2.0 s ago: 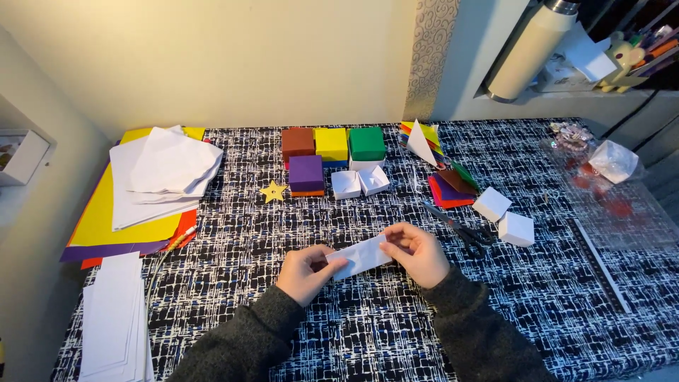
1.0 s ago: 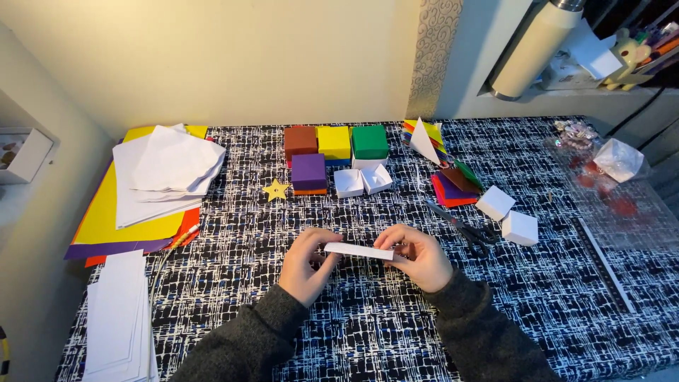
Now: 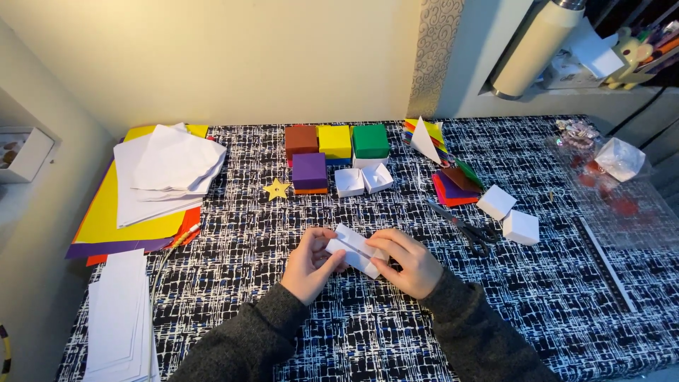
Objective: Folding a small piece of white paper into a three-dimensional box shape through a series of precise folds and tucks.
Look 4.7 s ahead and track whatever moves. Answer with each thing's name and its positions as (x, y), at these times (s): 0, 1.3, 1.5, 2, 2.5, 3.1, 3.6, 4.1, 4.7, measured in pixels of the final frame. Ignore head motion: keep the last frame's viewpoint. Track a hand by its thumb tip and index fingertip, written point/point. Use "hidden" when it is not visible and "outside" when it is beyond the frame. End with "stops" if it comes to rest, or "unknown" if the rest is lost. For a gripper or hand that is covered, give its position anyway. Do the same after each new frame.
small folded white paper: (356, 250) (365, 257) (364, 259) (363, 254) (357, 244) (359, 241) (364, 253) (361, 263) (362, 264)
left hand: (339, 253)/(333, 237) (355, 269)/(351, 241) (355, 272)/(352, 242) (342, 254)/(348, 243) (326, 249)/(331, 237) (325, 246)/(330, 237) (329, 251)/(336, 246) (345, 266)/(352, 255) (352, 267)/(355, 260)
right hand: (374, 254)/(368, 245) (374, 253)/(392, 256) (373, 255)/(386, 258) (380, 249)/(385, 255) (395, 233)/(398, 241) (403, 229)/(405, 221) (374, 272)/(371, 236) (370, 276)/(366, 250) (371, 276)/(365, 252)

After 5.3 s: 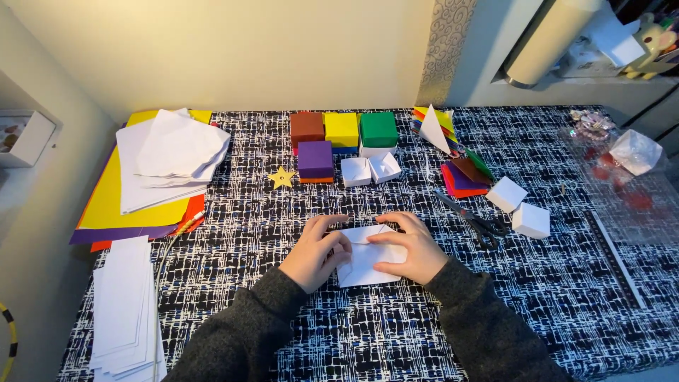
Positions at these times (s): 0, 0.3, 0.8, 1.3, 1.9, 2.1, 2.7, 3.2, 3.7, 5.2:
small folded white paper: (369, 256) (366, 257) (361, 256) (361, 257) (366, 261) (366, 260) (364, 264) (364, 266) (354, 259) (366, 277)
left hand: (351, 253)/(345, 250) (330, 249)/(323, 249) (321, 256)/(312, 254) (341, 257)/(343, 239) (340, 256)/(346, 248) (340, 256)/(344, 249) (348, 259)/(351, 252) (349, 255)/(349, 247) (338, 247)/(346, 233) (352, 251)/(347, 251)
right hand: (375, 268)/(371, 242) (376, 267)/(371, 242) (375, 266)/(372, 241) (375, 264)/(371, 234) (396, 248)/(410, 251) (402, 252)/(408, 246) (385, 238)/(390, 219) (388, 235)/(386, 217) (384, 239)/(388, 218) (385, 235)/(383, 226)

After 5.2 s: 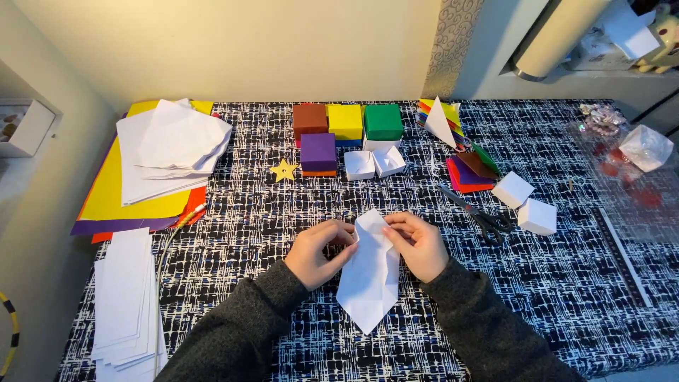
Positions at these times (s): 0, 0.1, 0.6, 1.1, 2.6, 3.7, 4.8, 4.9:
small folded white paper: (368, 272) (370, 273) (365, 278) (357, 269) (366, 287) (362, 294) stops
left hand: (354, 245)/(349, 245) (355, 248)/(350, 246) (356, 252)/(342, 237) (339, 234)/(336, 229) (358, 250)/(357, 247) (356, 254)/(354, 252) stops
right hand: (387, 229)/(386, 220) (388, 229)/(385, 220) (379, 235)/(375, 227) (383, 237)/(384, 231) (369, 254)/(374, 241) (371, 250)/(375, 246) (367, 258)/(372, 255) (369, 258)/(373, 256)

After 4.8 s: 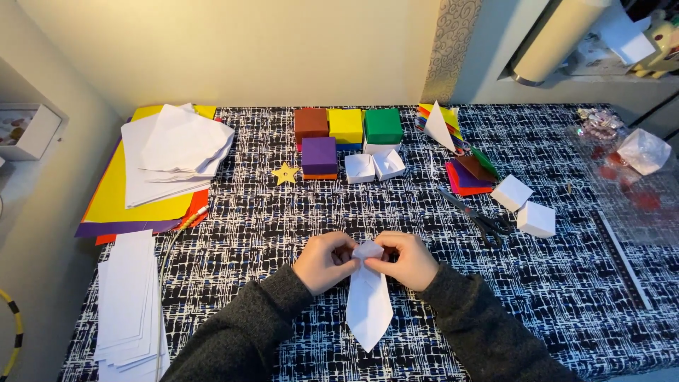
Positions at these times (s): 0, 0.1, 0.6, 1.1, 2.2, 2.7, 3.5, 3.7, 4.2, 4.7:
small folded white paper: (368, 296) (367, 296) (371, 296) (367, 294) (368, 295) (365, 295) (369, 299) (369, 299) (370, 298) (384, 282)
left hand: (356, 260)/(355, 252) (356, 261)/(355, 252) (357, 261)/(356, 254) (350, 257)/(352, 253) (365, 273)/(355, 264) (357, 259)/(358, 254) (353, 264)/(358, 261) (354, 263)/(357, 260) (354, 262)/(356, 261) (371, 261)/(363, 253)
right hand: (367, 260)/(372, 257) (369, 260)/(373, 258) (370, 258)/(371, 258) (375, 259)/(373, 252) (373, 274)/(372, 262) (369, 260)/(370, 264) (378, 263)/(375, 260) (380, 261)/(375, 258) (380, 261)/(375, 258) (382, 249)/(373, 244)

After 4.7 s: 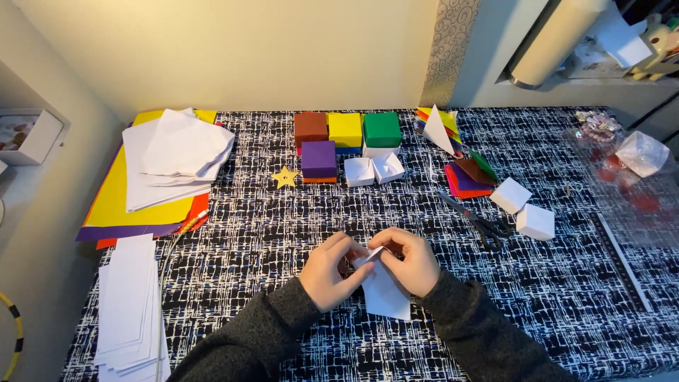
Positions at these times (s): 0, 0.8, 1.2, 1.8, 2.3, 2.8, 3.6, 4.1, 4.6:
small folded white paper: (383, 285) (385, 276) (384, 262) (387, 264) (371, 222) (368, 227) (365, 242) (364, 244) (367, 249)
left hand: (371, 264)/(362, 256) (373, 276)/(371, 248) (371, 278)/(372, 246) (372, 281)/(373, 251) (356, 248)/(337, 229) (371, 263)/(352, 223) (356, 248)/(342, 237) (350, 243)/(345, 239) (356, 248)/(351, 245)
right hand: (381, 252)/(372, 247) (381, 254)/(375, 239) (372, 264)/(378, 223) (379, 258)/(383, 220) (394, 231)/(416, 206) (383, 242)/(385, 235) (380, 250)/(378, 232) (378, 250)/(379, 233) (379, 248)/(379, 244)

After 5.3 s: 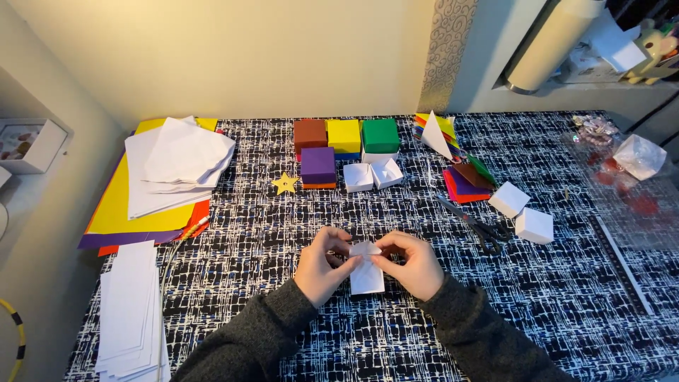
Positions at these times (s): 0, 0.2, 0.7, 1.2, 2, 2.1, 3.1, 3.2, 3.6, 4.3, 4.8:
small folded white paper: (366, 268) (366, 269) (366, 275) (364, 277) (363, 285) (363, 285) (363, 284) (362, 283) (365, 283) (369, 289) (368, 292)
left hand: (358, 259)/(345, 241) (359, 261)/(355, 252) (362, 264)/(359, 258) (362, 268)/(359, 251) (359, 276)/(361, 256) (360, 275)/(361, 255) (362, 275)/(360, 256) (360, 275)/(357, 259) (360, 275)/(355, 263) (359, 277)/(359, 269) (360, 278)/(357, 274)
right hand: (373, 260)/(375, 250) (372, 259)/(374, 249) (370, 263)/(371, 253) (368, 267)/(371, 253) (373, 263)/(374, 248) (370, 266)/(372, 250) (371, 263)/(377, 268) (371, 262)/(377, 266) (370, 272)/(376, 270) (370, 276)/(374, 275) (368, 279)/(371, 277)

